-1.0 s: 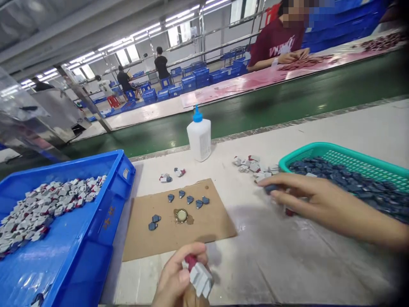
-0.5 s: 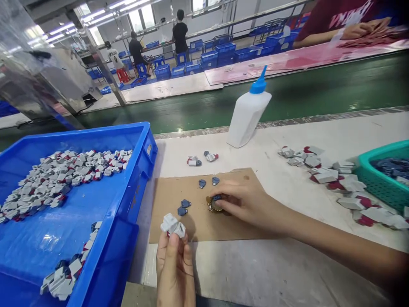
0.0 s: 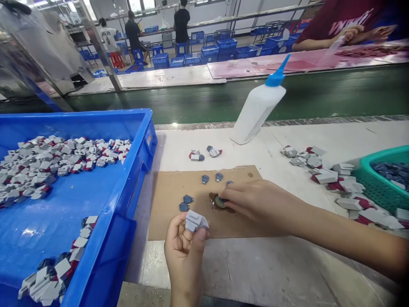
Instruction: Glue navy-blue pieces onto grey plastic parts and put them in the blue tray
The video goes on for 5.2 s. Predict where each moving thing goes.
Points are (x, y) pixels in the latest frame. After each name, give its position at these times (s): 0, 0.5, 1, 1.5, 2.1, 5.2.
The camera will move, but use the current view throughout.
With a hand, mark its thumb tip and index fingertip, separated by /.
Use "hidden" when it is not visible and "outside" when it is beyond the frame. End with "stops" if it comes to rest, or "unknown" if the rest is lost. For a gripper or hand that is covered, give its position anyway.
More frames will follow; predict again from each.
grey and red plastic part: (196, 222) (197, 222) (195, 227) (202, 231) (208, 232) hidden
navy-blue plastic piece: (220, 201) (220, 204) (219, 208) (219, 222) (223, 229) hidden
left hand: (206, 222)/(191, 214) (205, 221)/(190, 212) (206, 229)/(190, 213) (217, 232)/(196, 216) (226, 236)/(205, 222) (383, 197)/(380, 181)
right hand: (231, 200)/(231, 204) (236, 199)/(226, 204) (223, 210)/(220, 210) (225, 226)/(219, 222) (227, 233)/(223, 234) outside

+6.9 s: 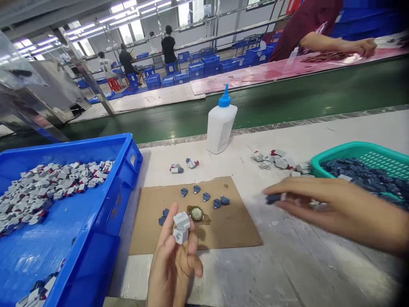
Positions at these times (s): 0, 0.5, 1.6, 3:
grey and red plastic part: (181, 228) (158, 232) (172, 227) (180, 233)
navy-blue plastic piece: (273, 198) (194, 212) (190, 211) (188, 227)
left hand: (176, 229)/(174, 207) (149, 228)/(155, 218) (177, 228)/(173, 220) (186, 236)/(179, 225)
right hand: (279, 200)/(267, 194) (199, 211)/(200, 214) (193, 213)/(187, 208) (189, 232)/(189, 232)

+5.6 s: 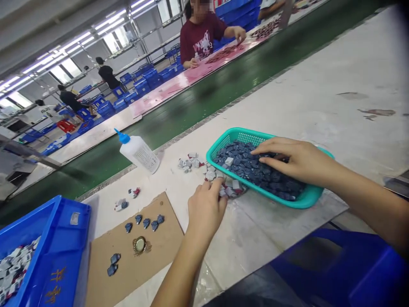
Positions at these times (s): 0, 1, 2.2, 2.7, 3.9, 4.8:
grey and red plastic part: hidden (111, 261) (109, 265) (108, 269) (108, 264) (103, 269)
navy-blue plastic piece: hidden (185, 196) hidden (121, 253) (131, 242) (97, 263)
left hand: (228, 197)/(227, 180) (106, 265)/(112, 255) (107, 262)/(111, 247) (107, 263)/(114, 252) (108, 262)/(110, 251) (103, 268)/(108, 254)
right hand: (261, 154)/(250, 153) (181, 197)/(184, 189) unknown

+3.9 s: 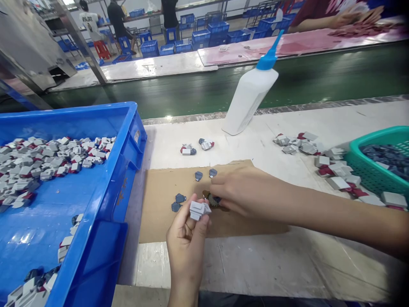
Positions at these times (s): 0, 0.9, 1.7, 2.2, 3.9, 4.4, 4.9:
navy-blue plastic piece: (216, 199) (209, 206) (212, 210) (204, 206) hidden hidden hidden
grey and red plastic part: hidden hidden hidden hidden hidden (367, 192) (334, 278)
left hand: (209, 209)/(196, 196) (202, 213)/(192, 198) (212, 217)/(201, 207) (203, 216)/(198, 205) outside/(408, 190) (389, 200)/(377, 189) (333, 240)/(318, 231)
right hand: (221, 196)/(215, 198) (214, 207)/(213, 205) (217, 217)/(210, 209) (211, 218)/(200, 205) outside outside (391, 201)/(349, 189)

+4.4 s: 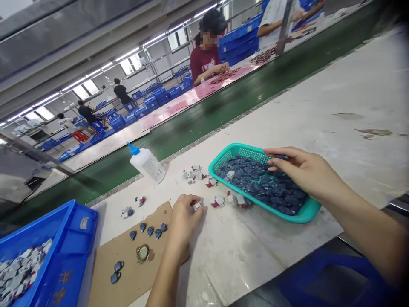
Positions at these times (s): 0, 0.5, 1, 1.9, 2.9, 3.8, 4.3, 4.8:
grey and red plastic part: (198, 205) (150, 285) (97, 301) (92, 304) (105, 286) (108, 288) (110, 291) (112, 291)
navy-blue plastic piece: hidden (181, 211) (128, 242) hidden (107, 274) (114, 280) (117, 280) (102, 295)
left hand: (205, 206)/(204, 200) (144, 259)/(158, 252) (100, 303)/(97, 281) (87, 304)/(95, 290) (107, 284)/(105, 275) (114, 285)/(108, 277) (116, 287)/(110, 283) (115, 280)/(122, 281)
right hand: (270, 158)/(262, 152) (177, 217)/(176, 212) (129, 244)/(124, 246) (142, 249)/(140, 251) (105, 277)/(111, 273) (112, 283)/(118, 279) (97, 275)/(107, 271) (65, 265)/(67, 277)

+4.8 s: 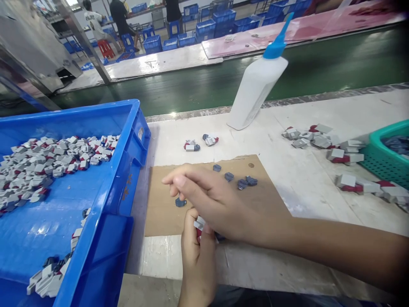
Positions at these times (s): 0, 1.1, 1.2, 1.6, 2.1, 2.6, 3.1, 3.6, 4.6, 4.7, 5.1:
grey and red plastic part: (200, 226) hidden hidden (180, 237) (182, 236) hidden hidden hidden (239, 257) (272, 274) hidden
navy-blue plastic piece: (219, 235) hidden hidden (184, 225) (188, 228) (194, 228) hidden hidden (241, 237) (250, 244) hidden
right hand: (177, 178)/(169, 192) (199, 206)/(181, 219) (200, 204)/(183, 217) (209, 157)/(196, 171) (184, 217)/(175, 213) (258, 119)/(229, 130) unknown

